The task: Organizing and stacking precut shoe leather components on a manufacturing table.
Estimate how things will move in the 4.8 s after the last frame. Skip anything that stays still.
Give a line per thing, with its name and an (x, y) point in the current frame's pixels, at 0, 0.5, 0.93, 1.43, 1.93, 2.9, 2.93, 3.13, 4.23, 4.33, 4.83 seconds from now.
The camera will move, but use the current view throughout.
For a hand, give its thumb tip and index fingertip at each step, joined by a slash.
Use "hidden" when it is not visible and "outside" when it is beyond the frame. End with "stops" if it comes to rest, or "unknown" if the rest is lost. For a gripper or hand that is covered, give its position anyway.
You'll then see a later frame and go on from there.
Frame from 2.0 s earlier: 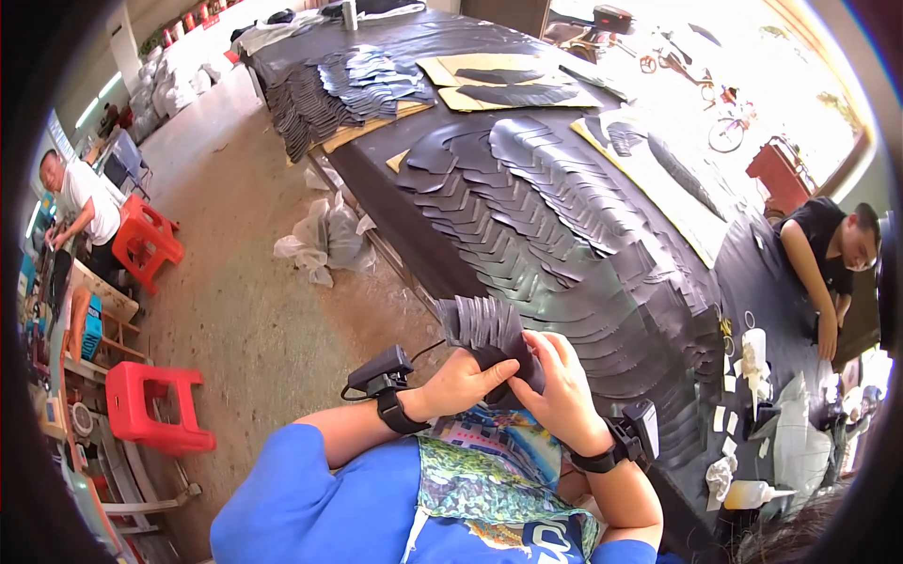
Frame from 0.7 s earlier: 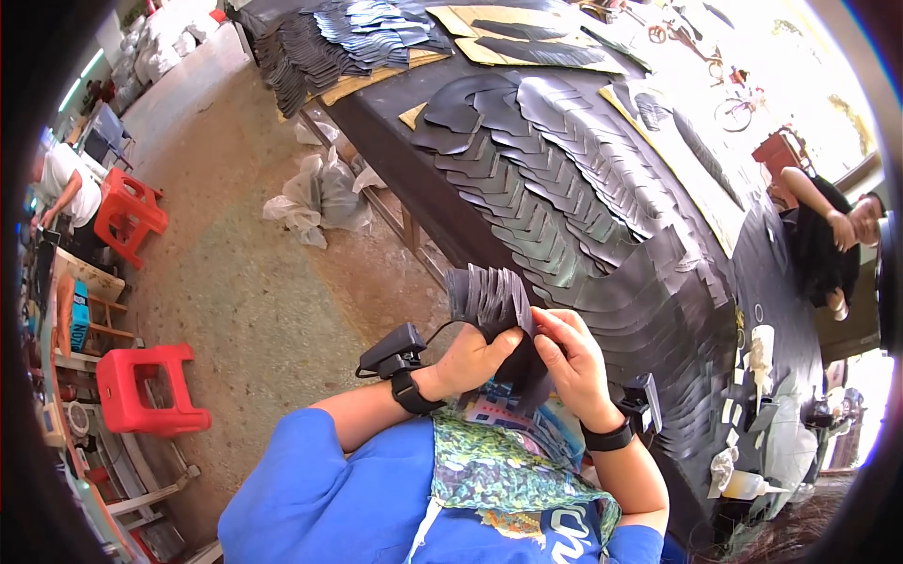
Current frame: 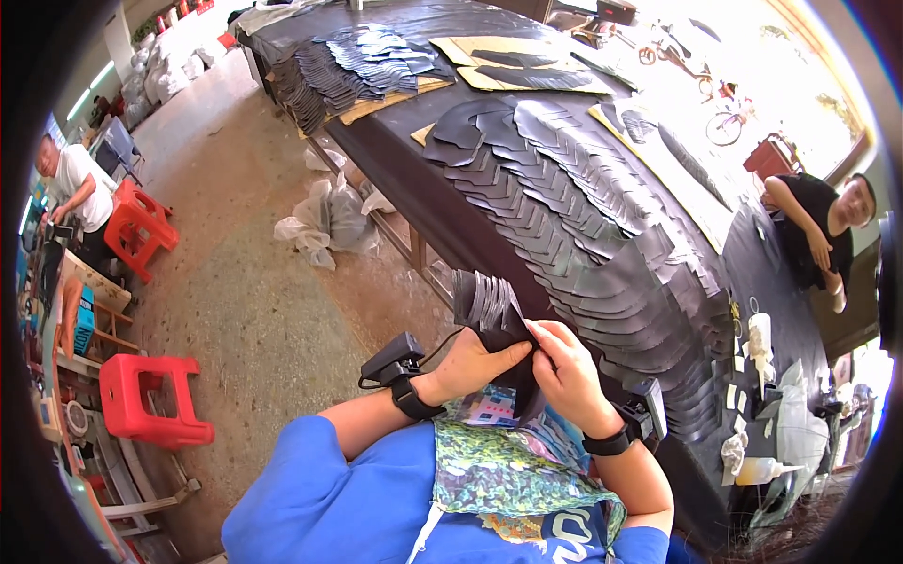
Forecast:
stack of black leather pieces: (501, 327) (502, 302) (508, 318) (544, 333) (557, 331) (559, 322) (560, 321) (559, 321) (390, 184) (385, 173) (383, 162)
left hand: (525, 350)/(529, 335) (524, 320)/(523, 315) (506, 330)/(518, 315) (529, 335)/(548, 312) (535, 333)/(546, 316) (536, 330)/(547, 311) (535, 329)/(547, 311) (535, 328)/(548, 312) (383, 168)/(393, 153) (375, 157)/(385, 151) (374, 141)/(380, 143)
right hand: (539, 351)/(527, 319) (535, 316)/(531, 291) (603, 271)/(606, 265) (582, 277)/(589, 274) (580, 273)/(586, 271) (600, 268)/(609, 266) (605, 268)/(610, 266) (622, 257)/(627, 256) (711, 443)/(707, 444) (706, 473)/(706, 473) (665, 449)/(657, 437)

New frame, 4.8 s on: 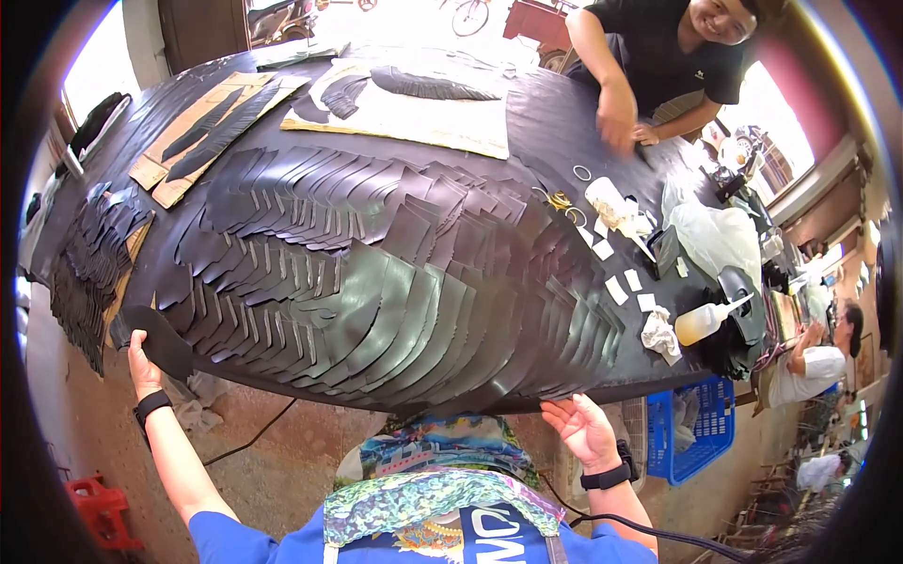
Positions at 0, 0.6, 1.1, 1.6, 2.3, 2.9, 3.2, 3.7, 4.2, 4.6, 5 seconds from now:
stack of black leather pieces: (158, 340) (159, 340) (156, 338) (155, 340) (152, 354) (178, 401) (209, 398) (253, 391) (305, 380) stops
cardboard sheet covered with leather rows: (367, 262) (367, 259) (366, 258) (367, 270) (378, 282) (361, 292) stops
curved black leather piece: hidden hidden hidden hidden hidden hidden hidden hidden (336, 236) (402, 236) (406, 244)
left hand: (138, 330)/(144, 326) (139, 328)/(145, 324) (139, 323)/(145, 322) (144, 333)/(148, 332) (144, 351)/(141, 331) (168, 404)/(162, 387) (213, 407)/(209, 379) (283, 402)/(277, 368) (313, 395)/(312, 366) (314, 404)/(317, 379) (321, 407)/(325, 386)
right hand: (577, 396)/(560, 390) (554, 394)/(560, 373) (563, 374)/(577, 355) (598, 356)/(596, 346) (604, 378)/(603, 358) (568, 349)/(564, 401) (541, 419)/(525, 412) (299, 411)/(257, 362) (357, 215)/(333, 210) (389, 234)/(389, 228) (392, 247)/(392, 240)

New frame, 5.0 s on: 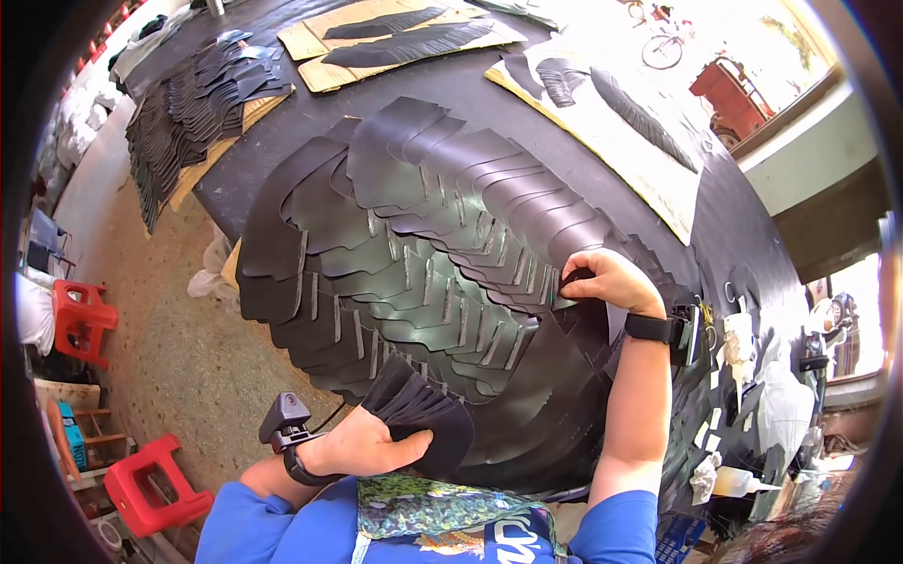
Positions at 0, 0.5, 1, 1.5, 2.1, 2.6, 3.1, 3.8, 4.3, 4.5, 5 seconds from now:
curved black leather piece: hidden hidden hidden hidden hidden hidden (584, 287) (571, 292) (566, 292) (568, 295) hidden
left hand: (428, 441)/(445, 424) (425, 436)/(437, 420) (421, 444)/(438, 431) (423, 445)/(440, 432) (423, 422)/(434, 404) (448, 418)/(459, 409) (437, 447)/(456, 421) (428, 447)/(445, 426) (428, 450)/(445, 427) (428, 453)/(442, 430) (428, 448)/(441, 420)
right hand: (566, 293)/(565, 281) (564, 298)/(564, 285) (562, 288)/(573, 271) (561, 276)/(572, 271) (535, 340)/(545, 310) (469, 422)/(450, 380) (575, 273)/(579, 265) (558, 279)/(562, 273) (554, 277)/(563, 269) (553, 271)/(562, 266) (565, 279)/(575, 276)

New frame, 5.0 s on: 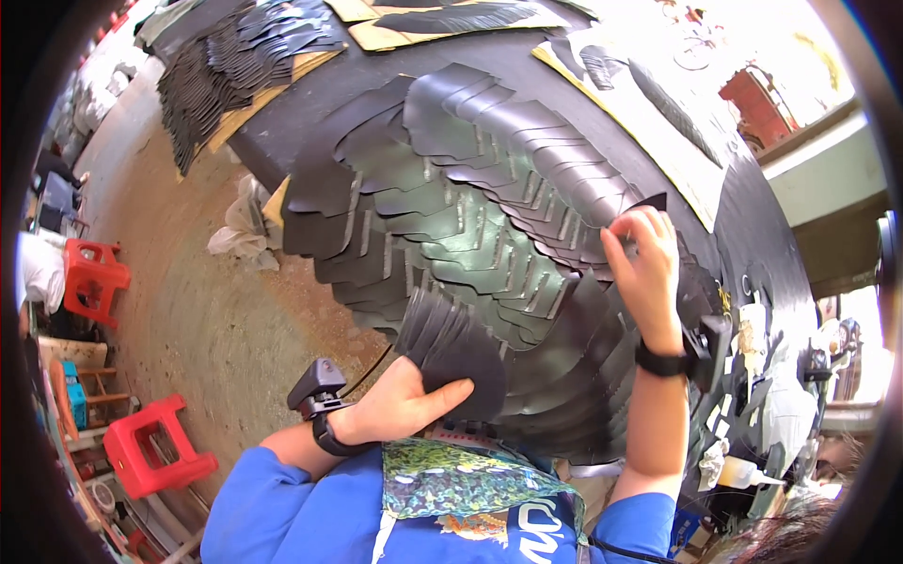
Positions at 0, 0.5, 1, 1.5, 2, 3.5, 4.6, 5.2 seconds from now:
stack of black leather pieces: (456, 352) (462, 350) (459, 349) (470, 377) (469, 371) (457, 368) (440, 357) (460, 340)
curved black leather piece: hidden hidden hidden (608, 294) (627, 244) (597, 245) hidden hidden
left hand: (473, 388)/(486, 361) (478, 377)/(495, 361) (482, 374)/(489, 355) (463, 406)/(493, 364) (459, 406)/(492, 364) (448, 406)/(474, 371) (442, 382)/(464, 352) (484, 354)/(493, 330)
right hand: (609, 236)/(618, 234) (485, 405)/(485, 345) (494, 382)/(485, 338) (624, 277)/(616, 276) (637, 234)/(630, 223) (585, 232)/(594, 217) (580, 278)/(582, 248) (499, 378)/(483, 333)

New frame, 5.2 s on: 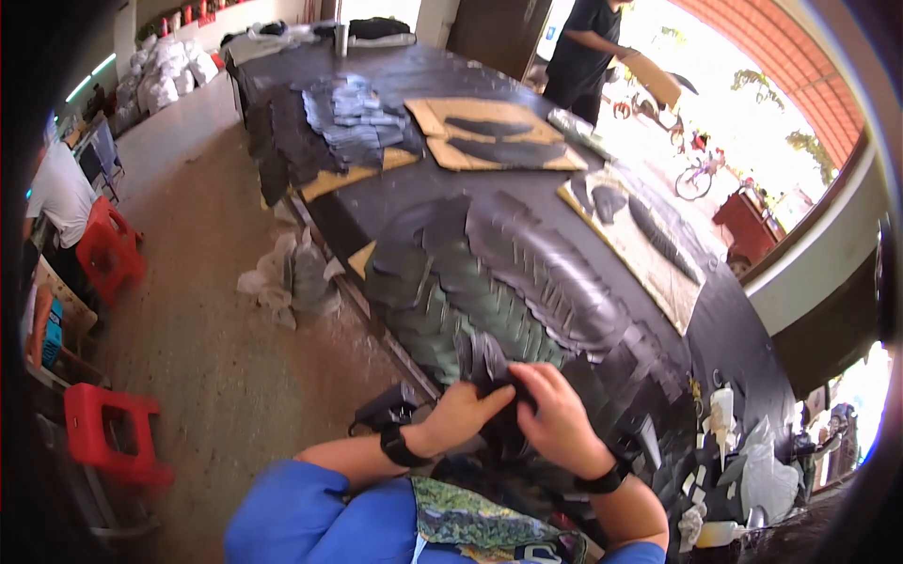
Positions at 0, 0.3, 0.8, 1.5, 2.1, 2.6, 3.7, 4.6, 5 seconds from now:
stack of black leather pieces: (494, 378) (498, 372) (492, 399) (486, 399) (484, 402) (481, 407) (491, 403) (470, 401) (468, 404)
curved black leather piece: hidden hidden (593, 330) (583, 331) (581, 333) (574, 333) hidden hidden hidden
curved black leather piece: hidden hidden hidden hidden hidden hidden (595, 311) (572, 321) (571, 321)
left hand: (508, 391)/(514, 380) (504, 385)/(515, 370) (480, 422)/(511, 397) (480, 419)/(501, 405) (476, 424)/(500, 410) (472, 426)/(494, 395) (500, 410)/(492, 419) (468, 419)/(482, 405) (465, 423)/(478, 408)
right hand: (520, 404)/(515, 368) (532, 371)/(522, 351) (587, 318)/(589, 319) (576, 321)/(579, 323) (574, 322)/(578, 322) (560, 347)/(565, 324) (606, 302)/(605, 293) (565, 310)/(567, 307) (562, 311)/(568, 304)

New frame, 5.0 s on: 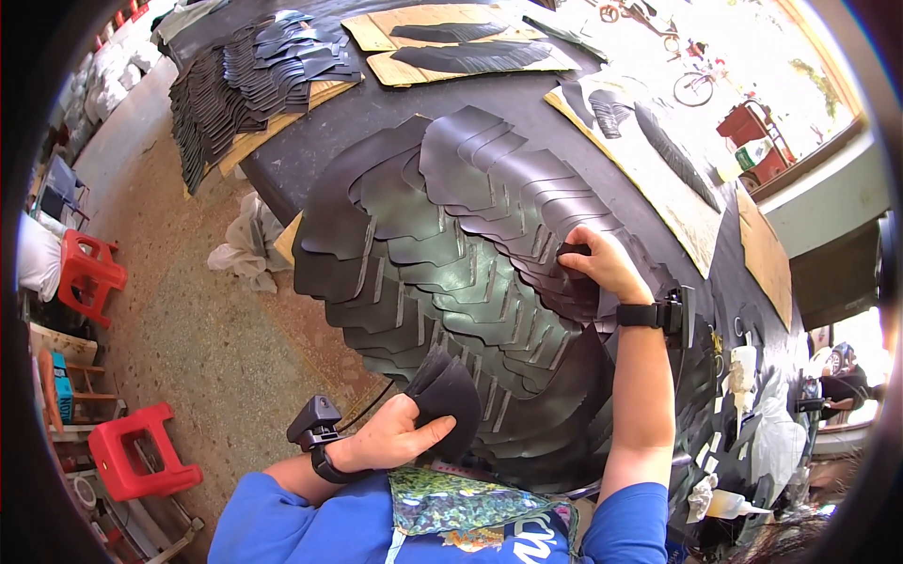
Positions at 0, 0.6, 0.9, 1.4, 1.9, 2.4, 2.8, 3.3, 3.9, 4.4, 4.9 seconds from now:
stack of black leather pieces: (449, 402) (448, 406) (448, 407) (447, 422) (445, 416) (490, 427) (500, 430) (520, 441) (508, 536) hidden hidden
curved black leather piece: hidden hidden hidden hidden hidden hidden (533, 413) (576, 354) (577, 355) (577, 361) (571, 361)
left hand: (446, 427)/(461, 406) (452, 426)/(466, 416) (451, 427)/(463, 422) (450, 447)/(465, 431) (442, 427)/(463, 412) (496, 439)/(504, 404) (500, 442)/(512, 425) (501, 454)/(522, 432) (480, 529)/(491, 522) (534, 428)/(536, 412) (538, 417)/(536, 399)
right hand: (563, 259)/(570, 248) (565, 249)/(570, 244) (568, 247)/(577, 236) (554, 301)/(558, 266) (540, 351)/(548, 311) (497, 456)/(502, 414) (557, 418)/(545, 399) (576, 346)/(583, 336) (576, 345)/(585, 336) (574, 345)/(583, 336) (569, 334)/(581, 330)

